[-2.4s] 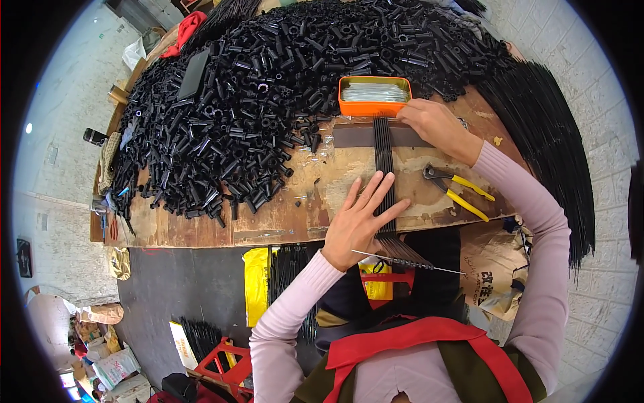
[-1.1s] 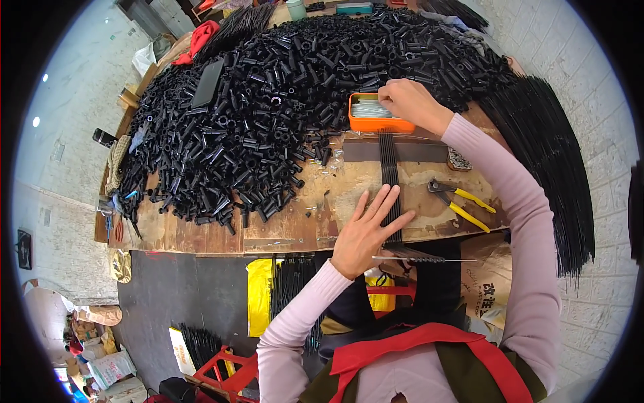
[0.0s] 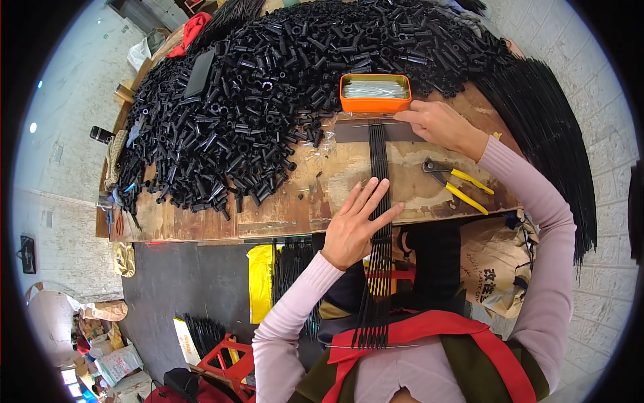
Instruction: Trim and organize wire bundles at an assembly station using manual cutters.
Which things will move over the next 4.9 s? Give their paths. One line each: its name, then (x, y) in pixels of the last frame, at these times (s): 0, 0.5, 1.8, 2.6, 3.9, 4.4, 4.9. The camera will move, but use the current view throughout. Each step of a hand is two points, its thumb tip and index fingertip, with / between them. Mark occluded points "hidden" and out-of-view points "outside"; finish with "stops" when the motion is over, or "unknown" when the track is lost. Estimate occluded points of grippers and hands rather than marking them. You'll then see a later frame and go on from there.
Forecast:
bundle of thin black umbrella ribs: (380, 227) (381, 229) (421, 171) hidden (403, 231) (410, 229) (409, 233)
left hand: (366, 228)/(402, 204) (367, 228)/(403, 204) (386, 162)/(402, 164) (410, 248)/(480, 247) (276, 171)/(276, 166) (220, 143)/(219, 141) (234, 200)/(231, 193)
right hand: (416, 123)/(400, 115) (406, 117)/(403, 117) (477, 216)/(428, 214) (435, 238)/(458, 185) (397, 231)/(395, 223) (403, 234)/(400, 223) (404, 231)/(401, 220)

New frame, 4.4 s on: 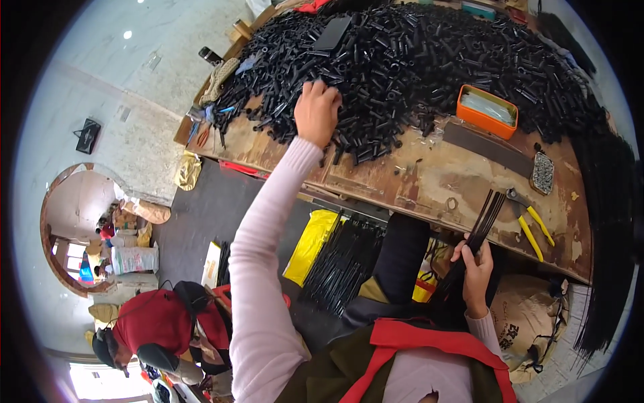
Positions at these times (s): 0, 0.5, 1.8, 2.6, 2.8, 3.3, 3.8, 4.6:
bundle of thin black umbrella ribs: (473, 245) (470, 248) (467, 247) (444, 272) (467, 347) (429, 319) stops
black plastic runner sleeve: hidden hidden (314, 139) (479, 229) (460, 230) (412, 232) (421, 237) (427, 256)
black plastic notched top cap: hidden hidden hidden (479, 190) (454, 209) (396, 248) (393, 244) (396, 260)
left hand: (337, 101)/(336, 99) (331, 155)/(330, 148) (321, 150)/(318, 137) (496, 224)/(491, 214) (491, 349)/(501, 348) (416, 236)/(415, 232) (413, 233)/(414, 232) (420, 261)/(430, 252)
right hand: (466, 247)/(467, 236) (467, 244)/(468, 234) (465, 241)/(465, 231) (470, 251)/(440, 250) (455, 278)/(458, 269) (429, 297)/(430, 294) (428, 293)/(427, 290) (428, 295)/(428, 289)

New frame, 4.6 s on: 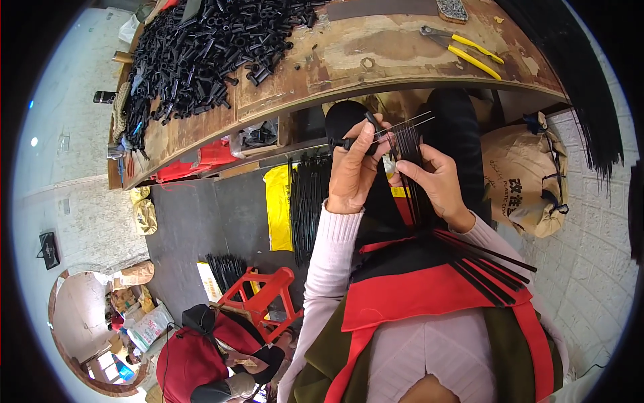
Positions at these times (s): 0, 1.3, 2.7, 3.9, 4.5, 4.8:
black plastic notched top cap: (342, 143) (342, 144) (346, 156) (346, 151) (354, 149) (350, 145)
left hand: (368, 128)/(375, 118) (368, 128)/(368, 116) (379, 147)/(374, 127) (374, 144)/(378, 125) (373, 142)/(392, 137) (367, 130)/(381, 116)
right hand: (401, 164)/(397, 160) (400, 162)/(396, 158) (399, 163)/(394, 152) (397, 164)/(390, 157) (401, 160)/(389, 154) (400, 159)/(387, 150)

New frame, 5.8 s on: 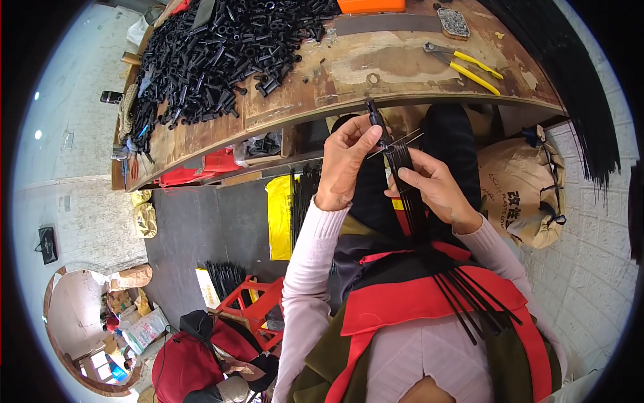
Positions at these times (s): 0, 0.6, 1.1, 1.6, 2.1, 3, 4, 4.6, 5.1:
bundle of thin black umbrella ribs: (412, 201) (414, 203) (410, 201) (409, 197) (365, 175) (360, 162) (356, 144) (361, 148) (363, 146)
black plastic notched top cap: (376, 120) (379, 123) (375, 128) (374, 125) (351, 126) (346, 130) (367, 96) (366, 98) (359, 106)
thin silver binding wire: (395, 142) (397, 141) (399, 142) (395, 140) (382, 144) (377, 136) hidden hidden hidden
left hand: (378, 129)/(379, 119) (378, 133)/(378, 119) (383, 155)/(352, 115) (381, 155)/(375, 129) (366, 161)/(360, 135) (363, 164)/(358, 131) (390, 141)/(373, 130) (382, 135)/(377, 124) (388, 143)/(381, 132)
right hand: (401, 171)/(391, 161) (403, 169)/(391, 158) (400, 170)/(387, 156) (398, 167)/(385, 159) (387, 172)/(382, 156) (381, 170)/(376, 165) (388, 154)/(386, 144) (384, 146)/(384, 138) (389, 155)/(390, 150)

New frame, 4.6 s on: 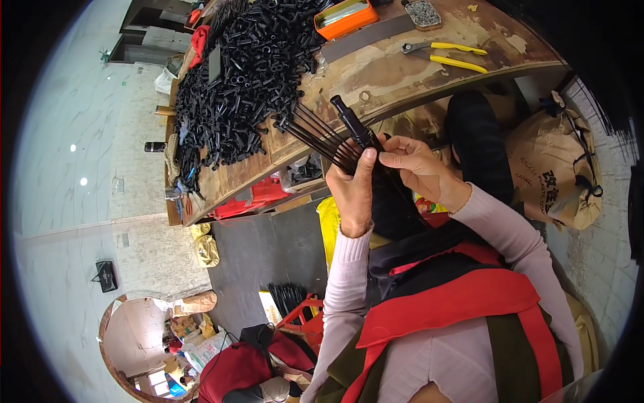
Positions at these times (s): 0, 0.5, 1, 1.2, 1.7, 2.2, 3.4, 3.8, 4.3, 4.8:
bundle of thin black umbrella ribs: (360, 163) (360, 161) (364, 175) (366, 174) (364, 155) (358, 175) (386, 139) (382, 158) (392, 182) (393, 179)
yellow-handled cutters: (446, 53) (446, 53) (446, 53) (446, 53) (446, 53) (446, 53) (459, 50) (459, 157) (454, 172) (454, 166)
black plastic notched top cap: (351, 119) (346, 128) (353, 135) (357, 134) (359, 118) (350, 142) (384, 117) (375, 131) (389, 151) (392, 148)
thin silver binding wire: hidden hidden (379, 142) (382, 140) (388, 134) (377, 152) (404, 125) (400, 148) (410, 169) (413, 166)
left hand: (372, 148)/(369, 138) (380, 154)/(373, 145) (388, 158)/(382, 151) (388, 159)/(385, 152) (392, 151)/(392, 136) (381, 165)/(379, 156) (407, 142)/(399, 122) (407, 154)/(410, 144) (418, 185)/(426, 157) (420, 180)/(426, 155)
right hand: (383, 157)/(382, 149) (387, 164)/(386, 159) (395, 168)/(391, 158) (395, 169)/(391, 159) (399, 164)/(397, 153) (384, 172)/(371, 169) (453, 47)/(453, 47) (459, 163)/(438, 145) (470, 166)/(437, 144) (469, 167)/(466, 142)

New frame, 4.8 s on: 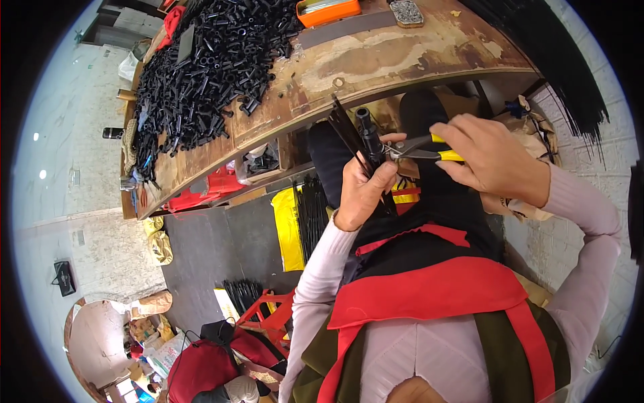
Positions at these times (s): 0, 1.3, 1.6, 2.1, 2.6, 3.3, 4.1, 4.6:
bundle of thin black umbrella ribs: (367, 161) (361, 170) (371, 164) (359, 155) (367, 156) (374, 155) (382, 168) (374, 159)
yellow-handled cutters: (433, 148) (434, 178) (450, 171) (442, 155) (423, 126) (422, 123) (424, 119) (443, 165)
black plastic notched top cap: (368, 131) (367, 143) (376, 134) (361, 128) (372, 125) (377, 118) (393, 140) (380, 131)
left hand: (396, 163)/(401, 140) (390, 182)/(386, 171) (400, 172)/(392, 166) (381, 153)/(387, 154) (391, 155)/(391, 157) (396, 150)/(396, 140) (410, 180)/(407, 176) (399, 161)/(400, 164)
right hand: (447, 151)/(445, 127) (433, 177)/(451, 204) (448, 165)/(470, 190) (442, 170)/(426, 147) (447, 129)/(409, 103) (454, 104)/(411, 92) (433, 109)/(401, 105) (442, 177)/(432, 174)

